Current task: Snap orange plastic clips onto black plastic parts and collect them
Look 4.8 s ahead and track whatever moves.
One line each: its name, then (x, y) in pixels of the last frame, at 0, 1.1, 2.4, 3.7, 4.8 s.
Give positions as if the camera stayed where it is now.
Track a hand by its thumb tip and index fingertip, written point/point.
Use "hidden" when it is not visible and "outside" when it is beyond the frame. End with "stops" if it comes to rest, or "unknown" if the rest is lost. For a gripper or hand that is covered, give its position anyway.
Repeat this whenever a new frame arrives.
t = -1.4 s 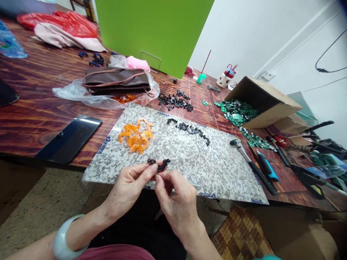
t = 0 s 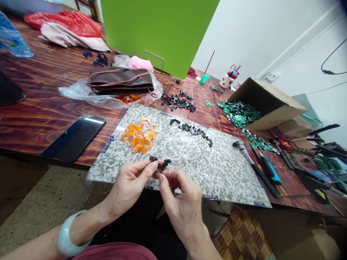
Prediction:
black curved plastic part: (161, 164) (159, 175) (156, 175) (159, 196) (181, 153)
left hand: (160, 165)/(166, 166) (158, 177)/(150, 194) (154, 172)/(153, 184) unknown
right hand: (163, 177)/(160, 181) (164, 183)/(166, 189) (161, 179)/(162, 173) (168, 196)/(163, 204) (210, 142)/(210, 145)

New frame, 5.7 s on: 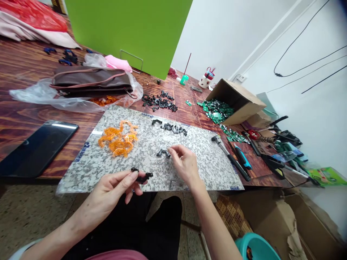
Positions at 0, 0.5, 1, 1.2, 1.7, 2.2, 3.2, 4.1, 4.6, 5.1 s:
black curved plastic part: (143, 176) (139, 171) (142, 171) (141, 171) (139, 169) (142, 176) (143, 183) (144, 172) (148, 178) (145, 205)
left hand: (138, 174)/(146, 177) (138, 169)/(147, 168) (141, 172)/(150, 173) (143, 173)/(147, 182) (140, 170)/(146, 174) (139, 179)/(138, 194) (141, 180)/(145, 187) (140, 172)/(145, 174) (146, 183)/(146, 196) (139, 213)/(140, 225)
right hand: (166, 151)/(166, 155) (156, 167)/(155, 172) (142, 182)/(139, 187) (142, 182)/(138, 188) (138, 184)/(138, 181) (144, 183)/(146, 181) (144, 195)/(154, 188) (147, 182)/(148, 183) (153, 177)/(150, 177) (150, 208)/(146, 218)

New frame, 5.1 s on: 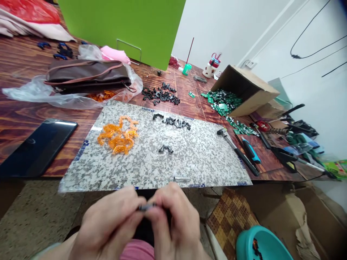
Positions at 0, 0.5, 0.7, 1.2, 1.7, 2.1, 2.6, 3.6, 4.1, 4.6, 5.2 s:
black curved plastic part: (145, 207) (152, 148) (152, 155) stops
black curved plastic part: (187, 125) (187, 125) (185, 124) (187, 126) (153, 166) (143, 171) (144, 169) (144, 164) (149, 163) (150, 165) (149, 167)
black curved plastic part: hidden (179, 123) (179, 123) (179, 125) (174, 134) (174, 136) (190, 137) (191, 144) (192, 148) stops
left hand: (139, 216)/(141, 227) (134, 161)/(139, 147) (130, 163)/(138, 156) (127, 161)/(137, 159) (148, 169)/(155, 164) (139, 168)/(147, 170) (138, 166)/(146, 170) (137, 165)/(145, 165) (142, 165)/(150, 163) (147, 168)/(151, 165) (145, 171)/(148, 179)
right hand: (148, 213)/(144, 224) (158, 143)/(154, 148) (183, 128)/(181, 128) (192, 126)/(191, 130) (164, 156)/(163, 168) (176, 136)/(176, 135) (193, 133)/(189, 135) (173, 140)/(173, 144) (148, 173)/(144, 179) (147, 176)/(145, 183) (151, 178)/(151, 179)

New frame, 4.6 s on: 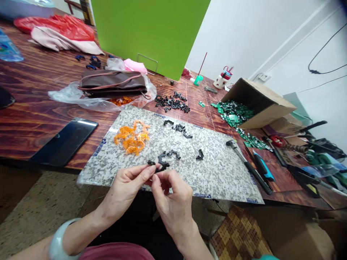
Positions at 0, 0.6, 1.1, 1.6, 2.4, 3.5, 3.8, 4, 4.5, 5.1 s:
black curved plastic part: (159, 167) (158, 169) (156, 176) (154, 182) (157, 178) (155, 172) (154, 169) (156, 169) (158, 170) (158, 175)
left hand: (157, 168)/(160, 167) (155, 172)/(157, 180) (153, 179)/(148, 194) (154, 181)/(149, 197) (155, 177)/(154, 188) (155, 172)/(157, 182) (154, 170)/(159, 172) (155, 172)/(160, 172) (156, 172)/(163, 173) (157, 177)/(154, 191)
right hand: (157, 177)/(154, 184) (160, 179)/(161, 180) (159, 183)/(159, 180) (155, 193)/(163, 184) (158, 184)/(162, 178) (162, 178)/(161, 170) (157, 179)/(156, 183) (157, 181)/(152, 181) (159, 181)/(153, 185) (162, 183)/(163, 184)

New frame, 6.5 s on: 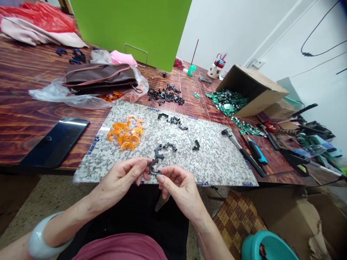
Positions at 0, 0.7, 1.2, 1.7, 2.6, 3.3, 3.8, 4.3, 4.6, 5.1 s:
black curved plastic part: (152, 168) (155, 172) (150, 196) (176, 156) (181, 154) stops
black curved plastic part: (183, 127) (183, 127) (183, 127) (183, 127) (184, 125) (153, 163) (153, 167) (150, 157) stops
left hand: (148, 163)/(152, 173) (150, 176)/(151, 193) (145, 201)/(148, 220) (148, 165)/(157, 163) (144, 160)/(153, 167) (159, 165)/(160, 160) (153, 160)/(156, 170) (146, 155)/(152, 158) (146, 157)/(155, 157) (148, 159)/(155, 159)
right hand: (156, 176)/(158, 175) (158, 174)/(154, 178) (155, 198)/(148, 208) (181, 156)/(178, 158) (187, 126)/(185, 133) (154, 158)/(165, 173) (180, 138)/(180, 139) (174, 146)/(174, 152) (149, 169)/(148, 175) (149, 170)/(148, 178)

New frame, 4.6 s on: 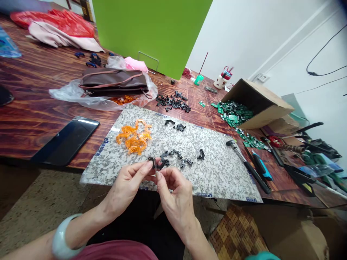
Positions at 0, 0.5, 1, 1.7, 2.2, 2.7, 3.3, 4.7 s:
black curved plastic part: (159, 164) (159, 165) (160, 166) (160, 171) (160, 184) (159, 176) (159, 175) (170, 171)
left hand: (155, 163)/(163, 163) (157, 166)/(162, 165) (159, 167)/(162, 165) (156, 172)/(155, 184) (155, 183)/(145, 199) (156, 173)/(152, 187) (155, 170)/(152, 183) (162, 177)/(155, 193)
right hand: (157, 176)/(156, 182) (156, 177)/(155, 185) (156, 178)/(155, 186) (160, 178)/(163, 179) (156, 188)/(161, 186) (156, 186)/(164, 177) (160, 182)/(159, 179) (169, 168)/(165, 181)

